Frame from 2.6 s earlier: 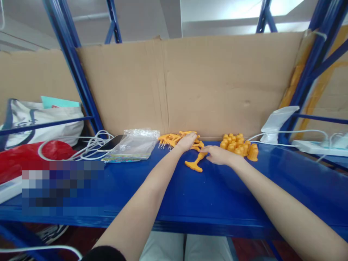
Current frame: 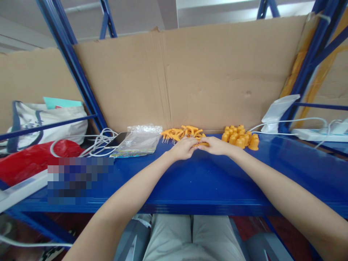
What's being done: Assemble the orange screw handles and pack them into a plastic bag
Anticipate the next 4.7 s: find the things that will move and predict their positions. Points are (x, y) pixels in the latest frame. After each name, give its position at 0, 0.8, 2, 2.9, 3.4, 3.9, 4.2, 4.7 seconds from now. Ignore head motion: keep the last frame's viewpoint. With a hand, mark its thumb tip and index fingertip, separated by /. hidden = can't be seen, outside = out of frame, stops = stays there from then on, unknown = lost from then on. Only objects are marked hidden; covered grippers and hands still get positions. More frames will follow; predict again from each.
orange T-handle corkscrew: (195, 146) (192, 143) (192, 144) (184, 145) (184, 145) (190, 145) (191, 144) (191, 124)
orange plastic corkscrew sleeve: (204, 144) (200, 144) (200, 143) (224, 142) (224, 142) hidden hidden hidden
left hand: (196, 147)/(197, 148) (198, 145)/(195, 148) (196, 146)/(195, 147) (186, 145)/(184, 148) (186, 145)/(185, 148) (193, 146)/(191, 149) (194, 144)/(198, 144) (189, 125)/(191, 123)
right hand: (198, 146)/(194, 144) (197, 147)/(197, 145) (200, 144)/(198, 142) (220, 138)/(222, 137) (229, 143)/(225, 141) (220, 144)/(216, 140) (218, 145)/(215, 142) (215, 148)/(213, 145)

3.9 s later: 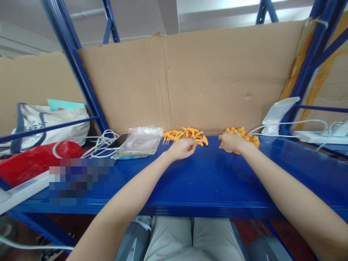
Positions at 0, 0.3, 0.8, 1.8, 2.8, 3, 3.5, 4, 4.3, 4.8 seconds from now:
orange T-handle corkscrew: (190, 147) (192, 146) (191, 126) (186, 128) stops
left hand: (194, 148)/(192, 151) (195, 146)/(198, 146) (189, 127)/(192, 125) (191, 136)/(189, 131) (164, 135)/(158, 129) (152, 138)/(143, 133) (135, 144)/(123, 141) (170, 132)/(162, 121) (193, 145)/(191, 137) (188, 149)/(190, 146)
right hand: (220, 146)/(217, 142) (219, 147)/(216, 144) (216, 150)/(213, 146) (215, 151)/(212, 145) (216, 152)/(211, 147) (216, 152)/(212, 147) (216, 152)/(211, 146) (216, 151)/(211, 147) (216, 152)/(211, 146) (209, 149)/(205, 145)

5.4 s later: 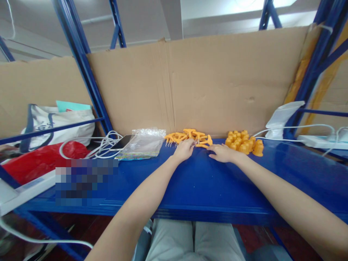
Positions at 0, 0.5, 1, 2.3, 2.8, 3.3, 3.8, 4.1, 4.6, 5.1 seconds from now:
orange T-handle corkscrew: (195, 144) (192, 149) (190, 151) (194, 150) (194, 151) (195, 153) (195, 152) (195, 149) (195, 146) (194, 146)
orange plastic corkscrew sleeve: hidden hidden hidden (209, 151) (215, 144) (216, 147) (210, 148) (208, 148) stops
left hand: (192, 146)/(195, 146) (190, 136)/(191, 136) (192, 139)/(191, 142) (196, 153)/(193, 155) (196, 154)/(193, 155) (197, 154)/(194, 156) (197, 153)/(195, 154) (195, 150)/(195, 151) (192, 147)/(194, 147) (192, 147)/(195, 145)
right hand: (210, 155)/(204, 150) (208, 155)/(200, 148) (208, 155)/(203, 150) (207, 154)/(208, 153) (215, 146)/(213, 143) (222, 145)/(215, 146) (214, 148)/(208, 147) (211, 149)/(204, 146) (207, 149)/(200, 145) (206, 148)/(200, 143)

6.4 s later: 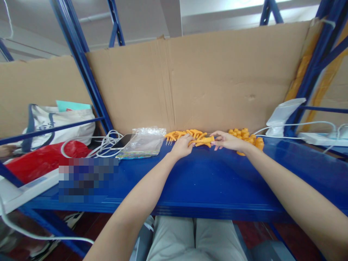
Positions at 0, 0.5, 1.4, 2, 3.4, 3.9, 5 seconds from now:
right hand: (209, 142)/(208, 138) (211, 133)/(212, 147) (210, 134)/(213, 146) (209, 140)/(210, 140) (208, 138)/(210, 142) (209, 135)/(212, 144) (209, 136)/(214, 146)

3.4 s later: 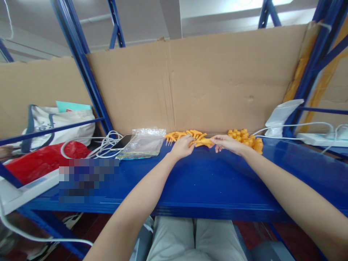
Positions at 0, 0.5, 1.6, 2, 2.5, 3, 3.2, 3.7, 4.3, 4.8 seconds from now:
orange T-handle corkscrew: (194, 143) (195, 143) (196, 142) (196, 142) (197, 140) (211, 134) stops
orange plastic corkscrew sleeve: (208, 141) (209, 142) (208, 141) (208, 142) (210, 138) (218, 135) (218, 140) stops
left hand: (194, 144)/(195, 144) (195, 144)/(195, 144) (195, 143)/(195, 144) (196, 143)/(195, 144) (196, 142)/(198, 138) (198, 152)/(199, 150) (198, 152)/(198, 152) (199, 152)/(202, 154) (197, 152)/(204, 152) (196, 152)/(201, 148)
right hand: (207, 139)/(209, 143) (208, 135)/(212, 144) (208, 137)/(214, 147) (208, 136)/(212, 146) (211, 133)/(211, 139) (217, 138)/(219, 133) (216, 143)/(217, 138) (218, 144)/(218, 140) (222, 140)/(219, 140) (227, 140)/(226, 139)

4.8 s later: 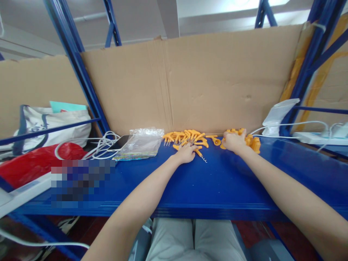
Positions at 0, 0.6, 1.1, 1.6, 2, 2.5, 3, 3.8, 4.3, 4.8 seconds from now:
orange T-handle corkscrew: (197, 152) (197, 152) (193, 148) (193, 145) (191, 145) (191, 144) stops
orange plastic corkscrew sleeve: (223, 145) (216, 149) (215, 145) (214, 143) (213, 142) (214, 140) (211, 142) stops
left hand: (194, 152)/(200, 148) (195, 154)/(195, 152) (192, 149)/(192, 146) (191, 148)/(192, 144) (190, 147)/(189, 143) (189, 147)/(189, 143) (191, 147)/(192, 143) stops
right hand: (225, 139)/(224, 138) (213, 148)/(215, 147) (218, 146)/(214, 143) unknown

